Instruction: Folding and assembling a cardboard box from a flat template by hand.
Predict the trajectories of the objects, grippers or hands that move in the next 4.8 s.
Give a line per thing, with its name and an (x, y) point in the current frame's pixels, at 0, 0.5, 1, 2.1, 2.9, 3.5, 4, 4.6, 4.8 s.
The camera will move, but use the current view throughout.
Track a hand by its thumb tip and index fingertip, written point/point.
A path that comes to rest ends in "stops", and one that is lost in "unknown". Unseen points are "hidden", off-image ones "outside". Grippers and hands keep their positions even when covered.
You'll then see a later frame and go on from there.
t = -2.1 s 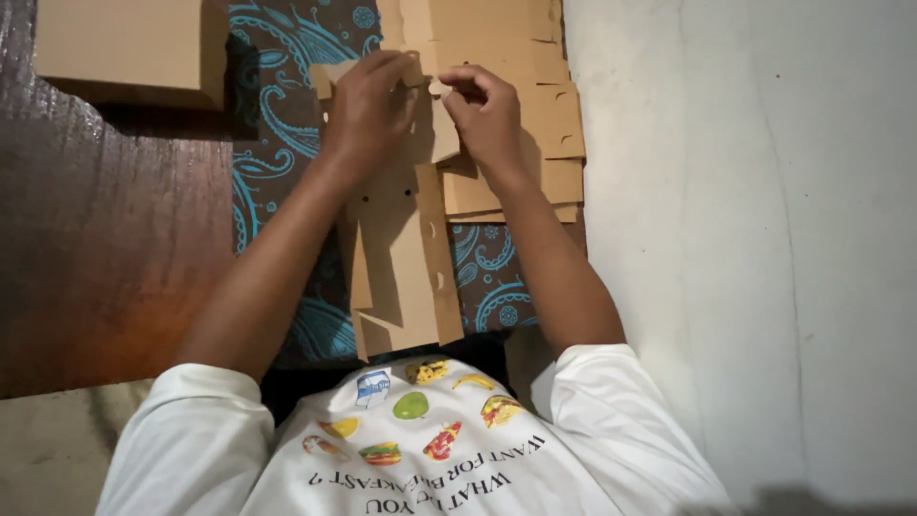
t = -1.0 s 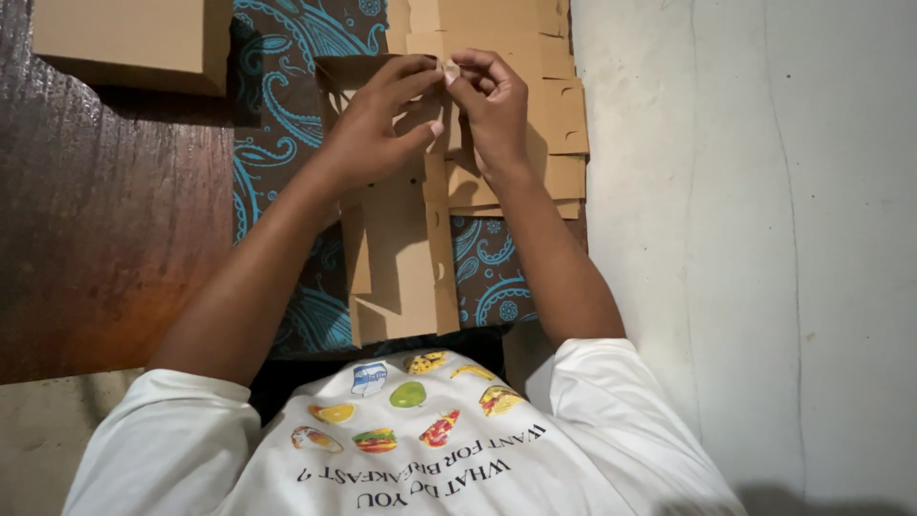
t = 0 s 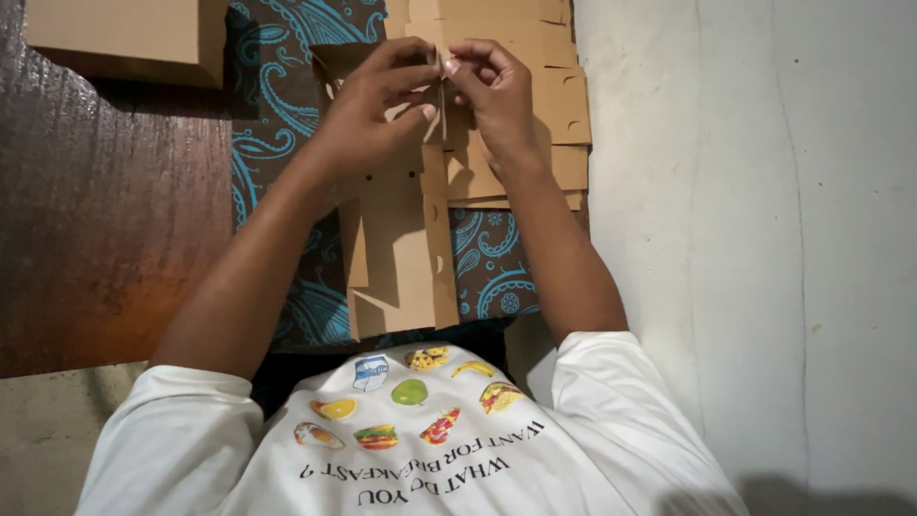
brown cardboard box folded from a template: (390, 179) (385, 181) (395, 172) (437, 178) (432, 177) (432, 180) (381, 130) (378, 96) (381, 91)
left hand: (432, 105)/(444, 69) (416, 109)/(452, 89) (324, 22)/outside (382, 54)/(382, 70) (387, 53)/(386, 62) (387, 72)/(373, 71) (343, 36)/(347, 35) (415, 112)/(430, 76) (429, 118)/(433, 93)
right hand: (447, 65)/(451, 49) (435, 81)/(437, 50) (443, 95)/(435, 32) (412, 99)/(401, 47) (407, 107)/(393, 51) (405, 113)/(396, 49) (449, 85)/(455, 81) (451, 91)/(449, 83) (447, 81)/(450, 72)

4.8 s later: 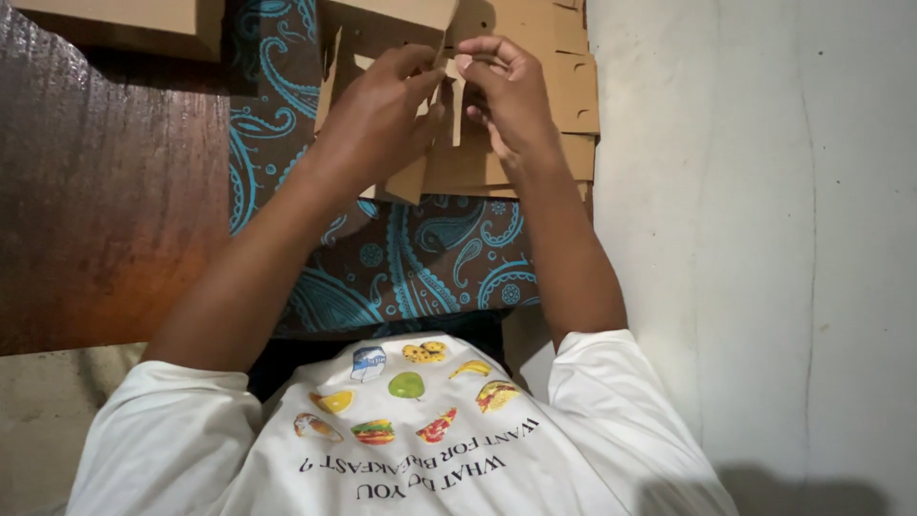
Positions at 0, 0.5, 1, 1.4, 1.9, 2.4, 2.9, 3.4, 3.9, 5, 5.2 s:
brown cardboard box folded from a template: (387, 72) (381, 68) (381, 71) (386, 69) (394, 69) (413, 72) (412, 73) (427, 68) (432, 70) (419, 75) (414, 73)
left hand: (436, 102)/(441, 75) (449, 111)/(446, 91) (447, 110)/(442, 103) (426, 97)/(440, 71) (435, 99)/(445, 70) (379, 23)/(379, 22) (349, 28)/(336, 46) (354, 41)/(353, 58) (361, 50)/(357, 61) (364, 38)/(338, 41) (381, 82)/(346, 89)
right hand: (456, 64)/(459, 54) (454, 63)/(457, 54) (452, 64)/(461, 53) (458, 67)/(469, 46) (454, 69)/(458, 51) (476, 69)/(474, 38) (482, 63)/(480, 34) (441, 82)/(429, 41) (399, 122)/(403, 89) (398, 135)/(372, 124) (422, 104)/(395, 85)

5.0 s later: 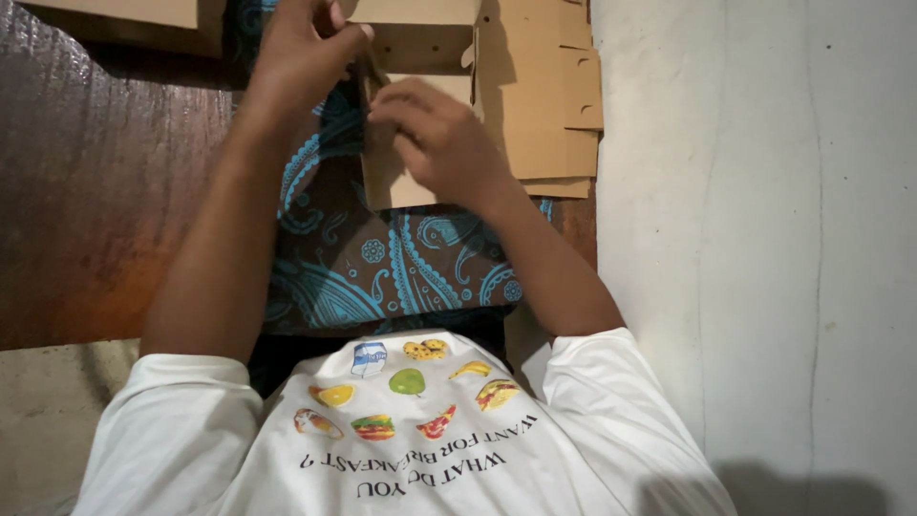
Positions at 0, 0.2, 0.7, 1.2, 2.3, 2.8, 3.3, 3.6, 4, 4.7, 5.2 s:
brown cardboard box folded from a template: (421, 69) (417, 67) (440, 83) (456, 63) (457, 66) (406, 51) (391, 58) (386, 47) (383, 39) stops
left hand: (366, 31)/(340, 35) (384, 76)/(348, 84) (368, 51)/(354, 74) (393, 40)/(385, 61) (385, 45)/(381, 53) (332, 12)/(328, 29) (448, 150)/(459, 134) (443, 118)/(433, 97) (434, 79)/(437, 72) (435, 81)/(447, 65) (441, 86)/(444, 78)
right hand: (400, 130)/(375, 119) (425, 99)/(398, 79) (408, 94)/(396, 41) (410, 89)/(400, 27) (403, 104)/(394, 48) (403, 114)/(382, 92) (465, 59)/(455, 42) (475, 64)/(451, 19) (445, 65)/(444, 56) (441, 63)/(444, 44) (438, 71)/(449, 63)

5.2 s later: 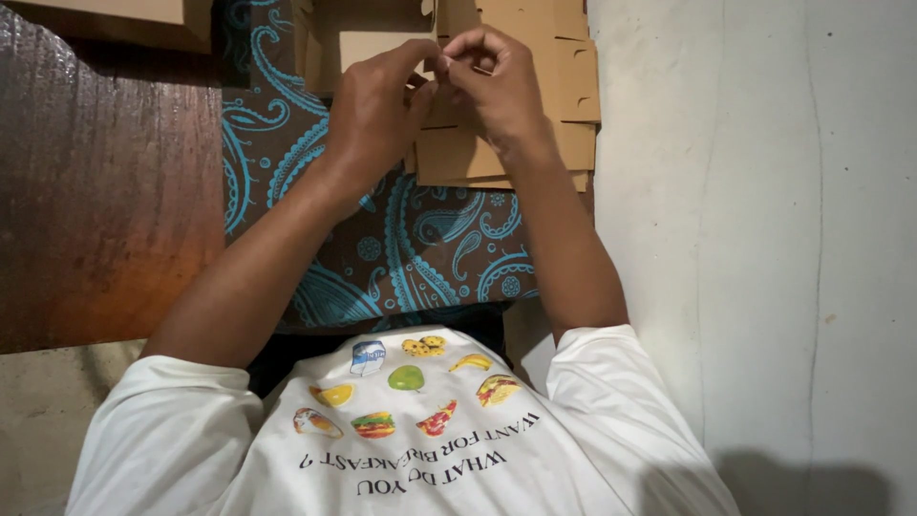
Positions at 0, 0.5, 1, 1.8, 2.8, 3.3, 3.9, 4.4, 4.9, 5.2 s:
brown cardboard box folded from a template: (375, 29) (413, 16) (411, 23) (420, 23) outside outside outside outside outside outside
left hand: (436, 80)/(438, 71) outside (339, 44)/(343, 48) (369, 55)/(369, 62) (377, 58)/(375, 58) (380, 54)/(369, 55) (374, 60)/(362, 72) (356, 58)/(350, 68) (337, 54)/(315, 69) (336, 50)/(316, 66)
right hand: (433, 64)/(443, 56) (480, 50)/(482, 43) (478, 43)/(486, 11) (396, 79)/(385, 59) (401, 83)/(382, 49) (402, 82)/(386, 47) (407, 95)/(379, 62) (401, 75)/(398, 53) (479, 35)/outside (457, 27)/outside

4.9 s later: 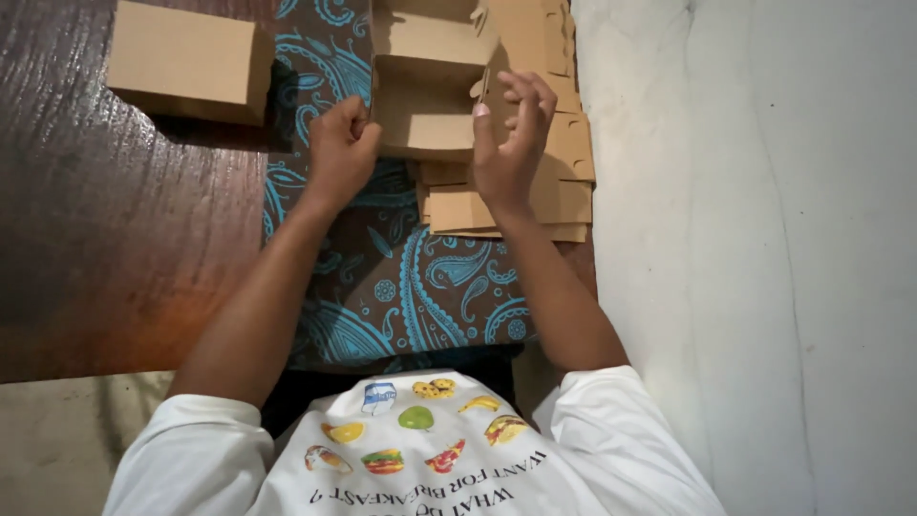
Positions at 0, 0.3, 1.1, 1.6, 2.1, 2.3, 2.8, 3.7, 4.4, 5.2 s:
brown cardboard box folded from a template: (430, 69) (431, 63) (450, 93) (431, 95) (422, 109) (419, 105) (425, 105) (418, 104) (420, 105) (329, 94)
left hand: (366, 126)/(347, 138) (365, 123)/(348, 135) (374, 138)/(355, 147) (378, 116)/(363, 131) (379, 117)/(367, 119) (396, 132)/(368, 105) (369, 133)/(377, 74) (348, 94)/(364, 87) (404, 165)/(415, 94) (339, 142)/(384, 85)
right hand: (484, 110)/(499, 78) (465, 104)/(490, 70) (510, 92)/(535, 49) (485, 117)/(494, 64) (494, 104)/(484, 79) (500, 119)/(480, 86) (496, 140)/(474, 117) (435, 159)/(448, 112) (461, 158)/(448, 109) (446, 137)/(475, 67)

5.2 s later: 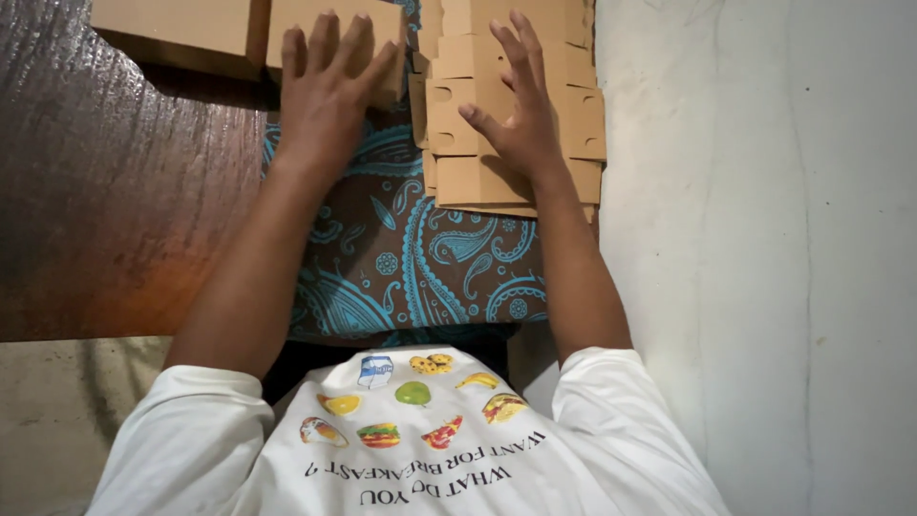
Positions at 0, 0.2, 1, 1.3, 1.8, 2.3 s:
brown cardboard box folded from a template: (335, 50) (319, 38) (269, 29) (255, 25) (254, 13) (254, 13)
closed brown cardboard box: (179, 26) (166, 25) (108, 22) (98, 18) (98, 1) (98, 1)
left hand: (343, 105)/(394, 45) (320, 101)/(379, 31) (290, 69)/(321, 19) (278, 68)/(310, 23) (393, 81)/(375, 45) (409, 89)/(405, 85)
right hand: (459, 105)/(495, 30) (467, 94)/(499, 25) (574, 53)/(609, 21) (565, 72)/(594, 31) (491, 210)/(456, 121) (505, 153)/(482, 150)

